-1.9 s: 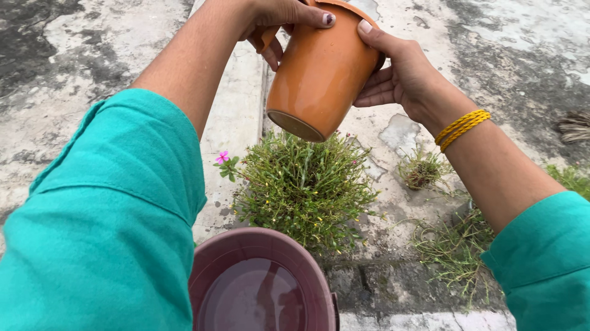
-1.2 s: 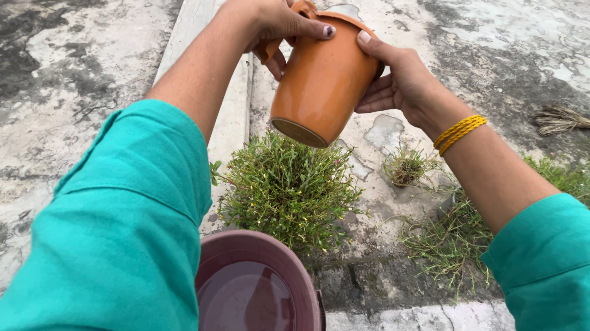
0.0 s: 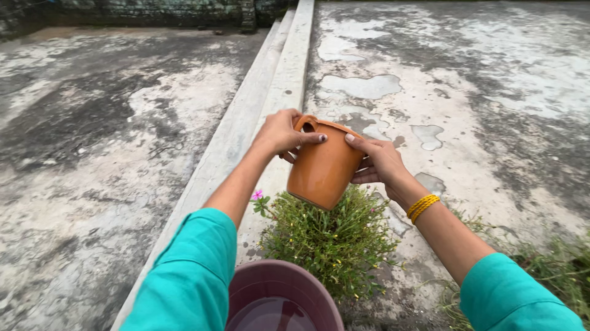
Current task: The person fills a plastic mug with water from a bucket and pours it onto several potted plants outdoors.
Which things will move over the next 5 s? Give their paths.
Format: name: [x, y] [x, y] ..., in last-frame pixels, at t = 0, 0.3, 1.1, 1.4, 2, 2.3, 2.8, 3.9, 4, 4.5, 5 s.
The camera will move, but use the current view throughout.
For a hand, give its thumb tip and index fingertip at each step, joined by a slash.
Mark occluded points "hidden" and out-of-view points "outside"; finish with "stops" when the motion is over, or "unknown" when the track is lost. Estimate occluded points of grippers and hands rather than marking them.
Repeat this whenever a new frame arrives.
orange plastic mug: [326, 165] [325, 164] [311, 153] [301, 143] [303, 141] [314, 136] [336, 135] [373, 142] [375, 144] [385, 151] [389, 155]
left hand: [324, 139]/[307, 125] [320, 152]/[289, 126] [308, 187]/[275, 148] [299, 177]/[268, 140] [299, 174]/[270, 138] [310, 168]/[281, 132] [328, 168]/[301, 132] [362, 175]/[336, 134] [364, 178]/[339, 136] [374, 183]/[348, 142] [377, 187]/[351, 147]
right hand: [351, 137]/[349, 152] [350, 146]/[348, 157] [334, 138]/[334, 153] [326, 129]/[324, 144] [329, 124]/[329, 141] [340, 119]/[340, 136] [362, 118]/[362, 135] [404, 128]/[400, 147] [407, 129]/[402, 149] [419, 136]/[414, 154] [423, 141]/[418, 159]

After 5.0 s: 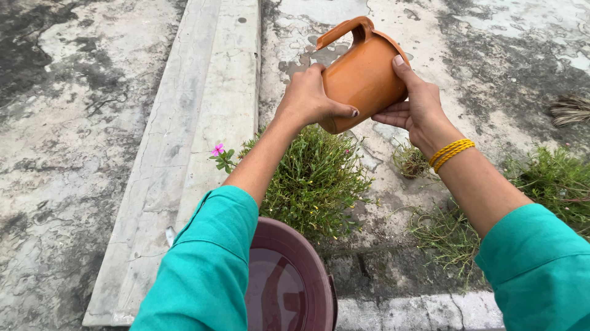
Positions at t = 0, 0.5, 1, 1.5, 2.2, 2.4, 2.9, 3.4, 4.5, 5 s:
orange plastic mug: [363, 80] [350, 75] [334, 60] [304, 52] [272, 49] [274, 50] [294, 50] [319, 52] [286, 51] [298, 51]
left hand: [351, 115]/[323, 75] [340, 110]/[310, 71] [325, 95]/[292, 59] [297, 83]/[261, 49] [264, 82]/[228, 44] [265, 83]/[228, 47] [285, 84]/[250, 52] [310, 84]/[275, 53] [280, 80]/[243, 53] [291, 76]/[254, 49]
right hand: [398, 59]/[392, 84] [384, 53]/[380, 79] [367, 33]/[366, 61] [337, 19]/[337, 47] [303, 14]/[307, 45] [304, 15]/[305, 48] [327, 16]/[327, 49] [354, 18]/[352, 53] [319, 13]/[319, 50] [333, 15]/[332, 49]

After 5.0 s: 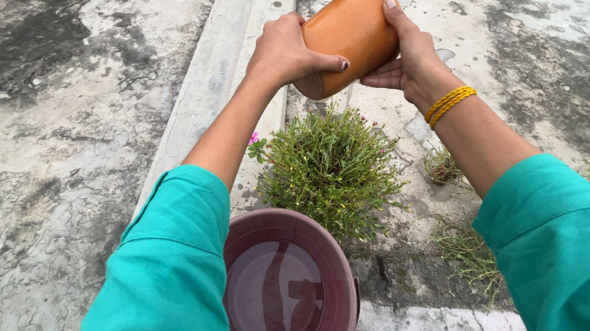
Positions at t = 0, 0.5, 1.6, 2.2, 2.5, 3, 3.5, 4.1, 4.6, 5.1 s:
orange plastic mug: [348, 40] [359, 40] [368, 43] [335, 81] [285, 151] [277, 261] [280, 311] [278, 328] [296, 282] [311, 229]
left hand: [339, 66]/[302, 36] [350, 68]/[316, 34] [359, 68]/[324, 36] [319, 115]/[299, 61] [305, 153]/[318, 117] [295, 258]/[292, 228] [289, 307]/[292, 292] [286, 317]/[290, 302] [281, 312]/[287, 304] [288, 251]/[299, 242]
right hand: [392, 3]/[382, 41] [405, 0]/[393, 41] [416, 11]/[401, 43] [368, 62]/[366, 84] [316, 133]/[310, 143] [304, 237]/[305, 234] [301, 303]/[302, 297] [297, 311]/[304, 307] [316, 309]/[321, 293] [330, 249]/[332, 232]

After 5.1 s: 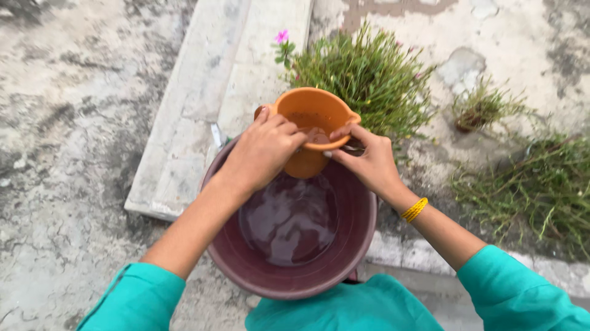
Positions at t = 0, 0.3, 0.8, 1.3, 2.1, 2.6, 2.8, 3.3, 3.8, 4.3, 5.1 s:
orange plastic mug: [313, 129] [314, 69] outside outside outside outside outside outside outside outside outside
left hand: [290, 147]/[301, 140] [299, 72]/[305, 69] [310, 18]/outside outside outside outside outside outside outside outside outside
right hand: [332, 152]/[335, 135] [338, 88]/[341, 56] outside outside outside outside outside outside outside outside outside

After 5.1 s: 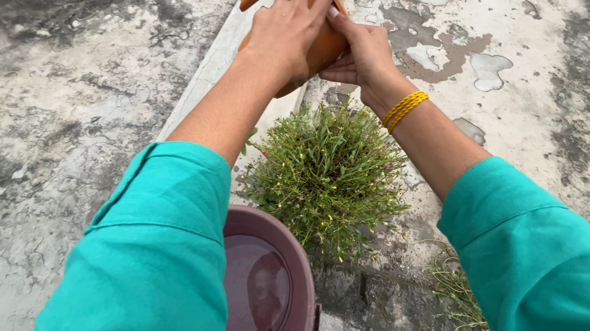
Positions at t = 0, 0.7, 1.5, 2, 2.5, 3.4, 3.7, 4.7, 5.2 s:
orange plastic mug: [297, 39] [282, 51] [318, 104] [348, 111] [367, 115] [396, 98] [405, 91] [374, 82] [378, 86]
left hand: [299, 72]/outside [273, 93]/outside [302, 145]/[357, 53] [330, 152]/[392, 59] [347, 159]/[412, 64] [372, 135]/[446, 51] [380, 131]/[456, 42] [356, 121]/[414, 28] [355, 125]/[419, 37]
right hand: [335, 10]/[328, 41] [316, 25]/[310, 57] [356, 87]/[346, 113] [391, 92]/[374, 118] [412, 96]/[393, 121] [443, 81]/[422, 107] [454, 72]/[433, 97] [415, 56]/[401, 78] [420, 62]/[403, 86]

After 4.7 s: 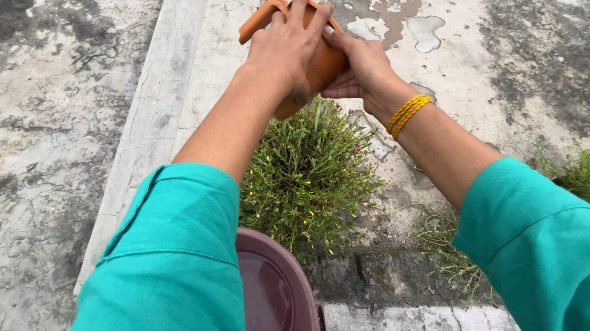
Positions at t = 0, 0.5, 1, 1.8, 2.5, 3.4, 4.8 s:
orange plastic mug: [301, 61] [305, 64] [312, 74] [294, 107] [261, 96] [254, 69] [313, 49]
left hand: [293, 102]/[324, 2] [293, 106]/[330, 11] [300, 118]/[340, 22] [289, 149]/[324, 52] [256, 141]/[288, 43] [243, 110]/[286, 18] [294, 89]/outside
right hand: [330, 29]/[325, 53] [336, 34]/[329, 61] [345, 46]/[336, 74] [327, 75]/[322, 101] [292, 64]/[290, 91] [286, 38]/[285, 65] [354, 21]/[347, 48]

